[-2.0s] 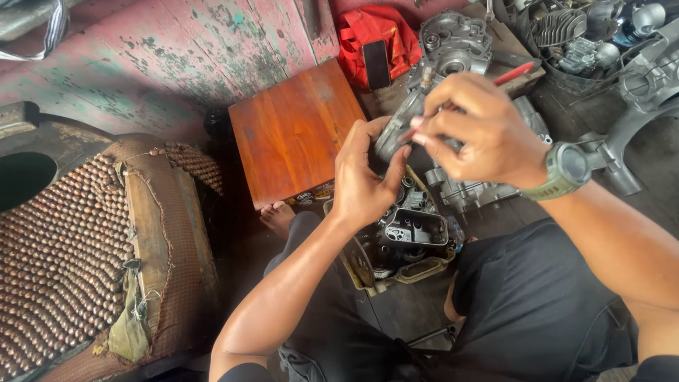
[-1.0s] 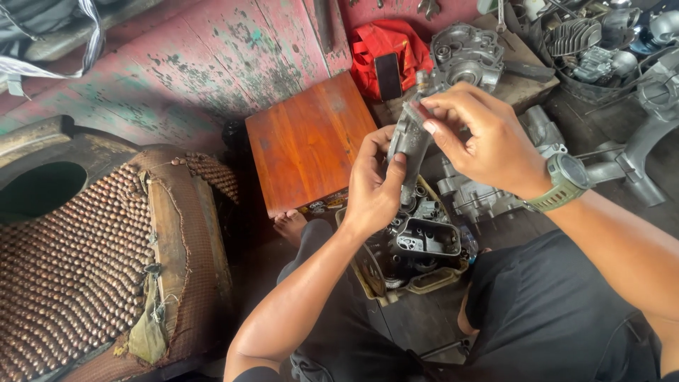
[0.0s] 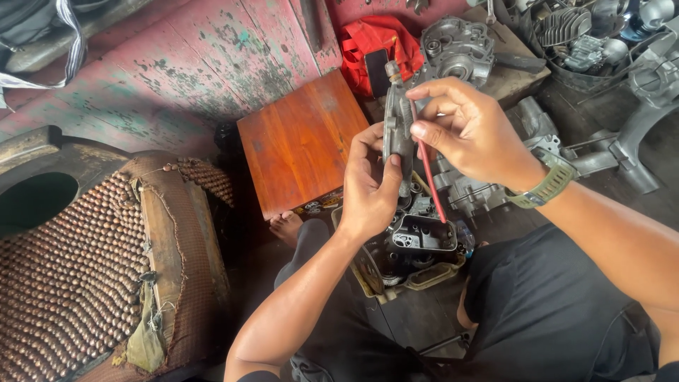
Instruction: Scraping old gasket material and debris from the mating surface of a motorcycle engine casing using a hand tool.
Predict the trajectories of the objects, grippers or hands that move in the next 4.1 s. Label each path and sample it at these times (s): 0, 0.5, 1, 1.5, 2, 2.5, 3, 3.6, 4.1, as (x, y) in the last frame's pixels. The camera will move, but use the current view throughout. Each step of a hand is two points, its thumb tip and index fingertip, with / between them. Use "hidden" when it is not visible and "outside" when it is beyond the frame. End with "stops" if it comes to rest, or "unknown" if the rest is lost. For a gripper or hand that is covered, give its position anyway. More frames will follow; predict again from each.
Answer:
grey metal engine cover: (397, 125) (397, 123) (396, 122) (397, 120) (397, 122) (398, 122) (399, 123) (405, 133) (401, 143)
thin red scraper tool: (426, 163) (424, 174) (427, 184) (424, 182) (423, 174) (416, 187) (422, 196) (441, 158) (450, 122)
left hand: (395, 156)/(388, 129) (404, 161)/(396, 132) (407, 163)/(396, 134) (406, 163)/(396, 135) (405, 167)/(400, 138) (403, 166)/(399, 138) (404, 166)/(398, 136) (403, 162)/(396, 129) (395, 158)/(391, 127)
right hand: (413, 132)/(409, 98) (415, 137)/(418, 113) (417, 151)/(427, 132) (415, 148)/(426, 129) (416, 142)/(428, 119) (411, 160)/(428, 136) (413, 170)/(415, 141) (430, 129)/(428, 93) (426, 126)/(423, 105)

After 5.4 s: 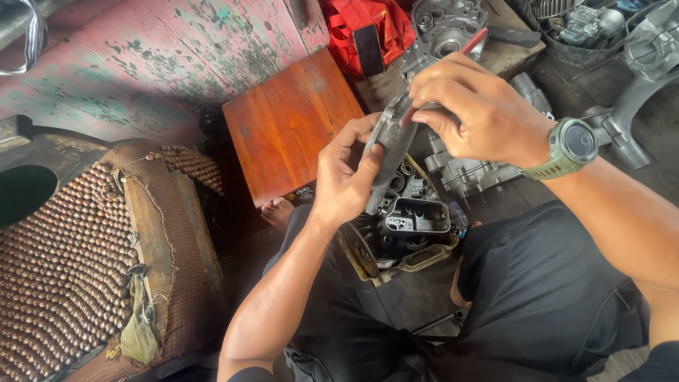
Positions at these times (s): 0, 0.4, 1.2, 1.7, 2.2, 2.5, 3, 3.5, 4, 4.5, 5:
grey metal engine cover: (392, 140) (391, 141) (394, 138) (391, 144) (391, 144) (392, 145) (399, 143) (399, 145) (400, 145) (402, 146) (406, 147)
thin red scraper tool: (446, 74) (443, 72) (438, 70) (430, 72) (427, 74) (431, 73) (442, 72) (437, 74) (443, 70) stops
left hand: (377, 144)/(386, 120) (379, 144)/(388, 120) (382, 144)/(386, 119) (385, 145)/(390, 121) (384, 144)/(389, 120) (383, 142)/(388, 119) (388, 143)/(390, 120) (391, 143)/(392, 118) (393, 142)/(394, 119) (397, 143)/(399, 120) (398, 143)/(400, 122)
right hand: (415, 111)/(424, 106) (419, 106)/(418, 107) (409, 110)/(424, 114) (404, 127)/(412, 118) (401, 132)/(411, 124) (412, 122)/(413, 123) (419, 110)/(424, 114) (419, 109)/(424, 115) (421, 107)/(426, 113) (421, 111)/(428, 120) (424, 110)/(429, 118)

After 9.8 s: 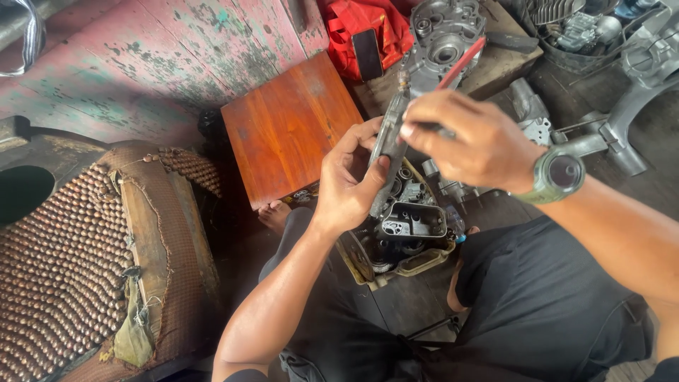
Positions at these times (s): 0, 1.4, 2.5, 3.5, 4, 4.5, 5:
thin red scraper tool: (443, 84) (439, 79) (446, 81) (423, 102) (448, 114) (470, 94) (462, 107)
right hand: (410, 127)/(413, 129) (409, 123)/(414, 127) (408, 115)/(414, 119) (407, 110)/(411, 110) (404, 121)/(415, 124) (423, 94)/(426, 85) (406, 114)/(407, 111)

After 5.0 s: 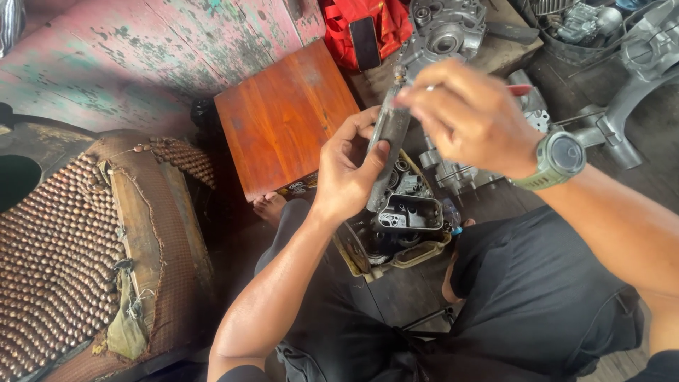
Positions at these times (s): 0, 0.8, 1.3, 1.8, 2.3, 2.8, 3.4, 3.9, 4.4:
thin red scraper tool: (465, 95) (449, 71) (447, 60) (451, 67) (445, 63) (447, 60) (440, 67) (432, 65) (429, 68)
left hand: (385, 142)/(384, 112) (369, 145)/(380, 119) (372, 150)/(377, 113) (368, 148)/(377, 109) (369, 151)/(380, 115) (372, 155)/(383, 118) (371, 155)/(381, 118) (372, 151)/(383, 113) (379, 148)/(387, 113)
right hand: (405, 102)/(407, 99) (406, 102)/(399, 117) (416, 90)/(404, 106) (416, 92)/(401, 100) (413, 98)/(408, 108) (415, 102)/(412, 112) (417, 98)/(410, 110) (418, 102)/(401, 111) (414, 110)/(402, 110)

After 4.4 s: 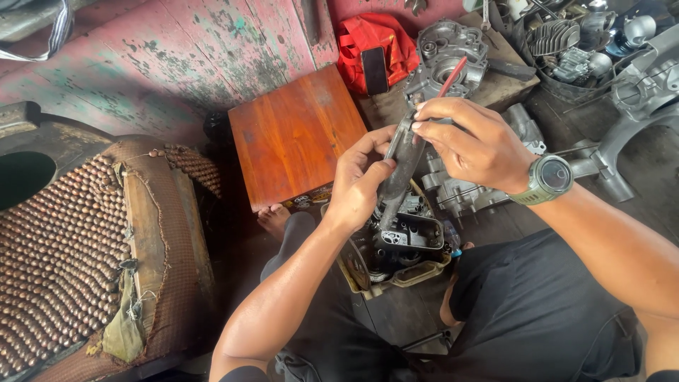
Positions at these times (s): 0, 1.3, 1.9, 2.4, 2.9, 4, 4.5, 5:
grey metal engine cover: (402, 158) (405, 157) (399, 145) (391, 143) (394, 144) (399, 137) (392, 138) (392, 140)
thin red scraper tool: (441, 93) (446, 87) (466, 71) (457, 87) (451, 101) (452, 123) (426, 121) (415, 130)
left hand: (391, 163)/(400, 132) (392, 165)/(401, 129) (372, 167)/(389, 128) (358, 143)/(364, 150) (365, 150)/(373, 147) (383, 157)/(386, 149) (377, 154)/(372, 163) (381, 154)/(382, 143)
right hand: (426, 130)/(415, 129) (432, 121)/(418, 125) (438, 97)/(435, 103) (469, 95)/(460, 80) (448, 97)/(437, 93) (409, 137)/(420, 146) (426, 120)/(431, 135) (415, 139)/(421, 145)

